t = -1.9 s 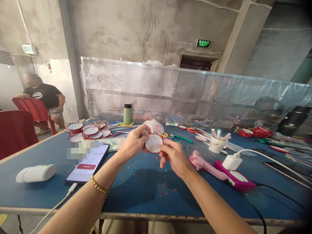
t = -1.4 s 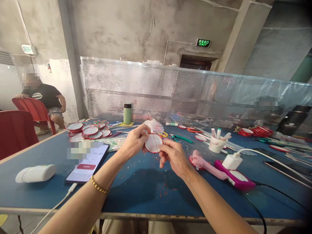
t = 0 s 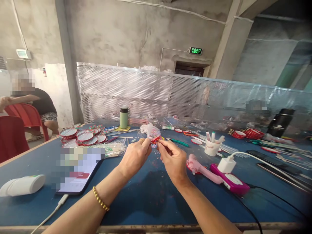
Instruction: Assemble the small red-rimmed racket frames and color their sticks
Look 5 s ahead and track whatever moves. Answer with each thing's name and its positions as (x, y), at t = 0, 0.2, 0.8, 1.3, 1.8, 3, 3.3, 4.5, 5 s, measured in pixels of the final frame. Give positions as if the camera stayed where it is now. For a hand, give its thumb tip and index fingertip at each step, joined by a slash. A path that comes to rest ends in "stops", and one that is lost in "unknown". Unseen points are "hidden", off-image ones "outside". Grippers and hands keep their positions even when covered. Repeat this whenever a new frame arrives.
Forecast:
red-rimmed white round racket frame: (155, 140) (156, 140) (157, 142) (156, 141) (156, 143) (152, 144) (150, 145) (149, 142) (148, 141)
right hand: (159, 143)/(155, 142) (159, 144)/(156, 144) (161, 144)/(159, 148) (161, 145)/(159, 150) (161, 146)/(159, 151) (160, 145)/(161, 153) (158, 146)/(158, 154) (153, 149)/(153, 154) (151, 149)/(153, 157)

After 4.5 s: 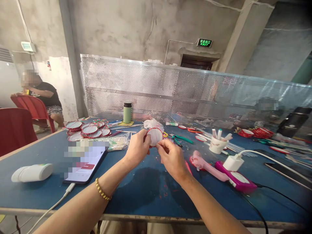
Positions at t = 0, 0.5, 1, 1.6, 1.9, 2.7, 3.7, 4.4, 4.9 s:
red-rimmed white round racket frame: (155, 136) (153, 136) (153, 137) (153, 138) (153, 136) (156, 137) (154, 137) (159, 142) (160, 142)
left hand: (149, 137)/(149, 143) (149, 137)/(150, 141) (149, 137)/(149, 142) (149, 139)/(149, 142) (148, 136)/(149, 140) (152, 137)/(151, 143) (152, 138)/(152, 142) (154, 141)/(152, 147) (157, 142)/(155, 148)
right hand: (158, 144)/(157, 149) (156, 144)/(158, 152) (155, 144)/(157, 152) (156, 143)/(158, 150) (162, 139)/(162, 145) (160, 145)/(159, 148) (159, 144)/(159, 149) (166, 139)/(162, 143) (166, 139)/(165, 145)

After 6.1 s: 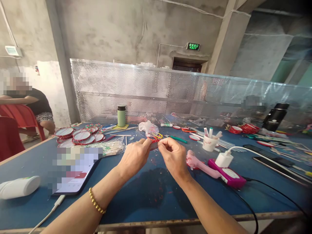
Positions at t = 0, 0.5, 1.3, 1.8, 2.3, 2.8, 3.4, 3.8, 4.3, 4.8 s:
red-rimmed white round racket frame: (153, 144) (153, 144) (154, 145) (156, 149) (156, 151) (156, 152) (157, 154) (157, 156) (153, 146) (153, 150)
left hand: (149, 145)/(148, 148) (148, 144)/(148, 149) (146, 139)/(153, 140) (146, 143)/(157, 141) (148, 144)/(157, 144) (146, 144)/(157, 144) (149, 146)/(157, 150) (151, 149)/(157, 155) (147, 147)/(150, 150) (148, 151)/(150, 153)
right hand: (160, 143)/(159, 149) (158, 141)/(158, 148) (163, 140)/(157, 140) (166, 149)/(159, 153) (166, 153)/(164, 162) (165, 152)/(160, 158) (161, 150)/(156, 153) (160, 148)/(157, 154) (163, 136)/(160, 139) (159, 144)/(156, 146)

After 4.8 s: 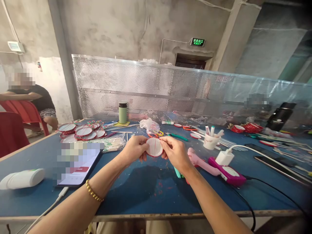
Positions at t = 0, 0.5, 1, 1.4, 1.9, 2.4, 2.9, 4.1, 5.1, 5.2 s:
red-rimmed white round racket frame: (154, 147) (150, 137) (152, 138) (152, 139) (152, 139) (151, 138) (151, 139) (150, 138) (156, 144) (156, 143)
left hand: (148, 147)/(151, 150) (146, 141)/(146, 141) (150, 142)/(148, 142) (149, 141)/(149, 142) (148, 142)/(148, 143) (147, 140)/(148, 141) (147, 141)/(148, 142) (146, 140)/(147, 141) (154, 142)/(154, 145) (155, 140)/(154, 146)
right hand: (160, 141)/(157, 143) (159, 143)/(156, 146) (158, 146)/(155, 150) (159, 148)/(156, 152) (157, 147)/(156, 153) (157, 148)/(155, 153) (157, 147)/(156, 154) (158, 148)/(157, 153) (162, 141)/(158, 141) (162, 142)/(158, 142)

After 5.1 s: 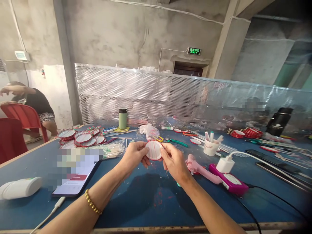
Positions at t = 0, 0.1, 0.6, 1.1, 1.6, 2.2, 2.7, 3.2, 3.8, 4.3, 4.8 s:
red-rimmed white round racket frame: (155, 150) (155, 150) (155, 150) (156, 149) (151, 155) (144, 161) (144, 164) (145, 161) stops
left hand: (153, 148)/(153, 151) (154, 147)/(153, 153) (157, 157)/(153, 153) (156, 161)/(155, 155) (143, 155)/(147, 152) (137, 158)/(137, 164) (152, 165)/(143, 157) (147, 169)/(145, 158) (156, 162)/(152, 157) outside (121, 129)/(121, 134)
right hand: (161, 148)/(157, 147) (161, 148)/(157, 148) (162, 150)/(160, 150) (162, 150)/(160, 149) (158, 154)/(155, 148) (157, 150)/(156, 147) (173, 144)/(170, 141) (186, 141)/(183, 136) (183, 140)/(181, 136) (188, 138)/(186, 134) (187, 139)/(184, 136)

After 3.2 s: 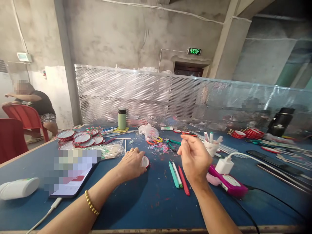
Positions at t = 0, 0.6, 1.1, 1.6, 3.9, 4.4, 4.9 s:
left hand: (145, 169)/(144, 159) (154, 163)/(150, 158) outside (120, 129)/(120, 135) (127, 134)/(126, 132) (132, 133)/(131, 131) (130, 128)/(129, 127)

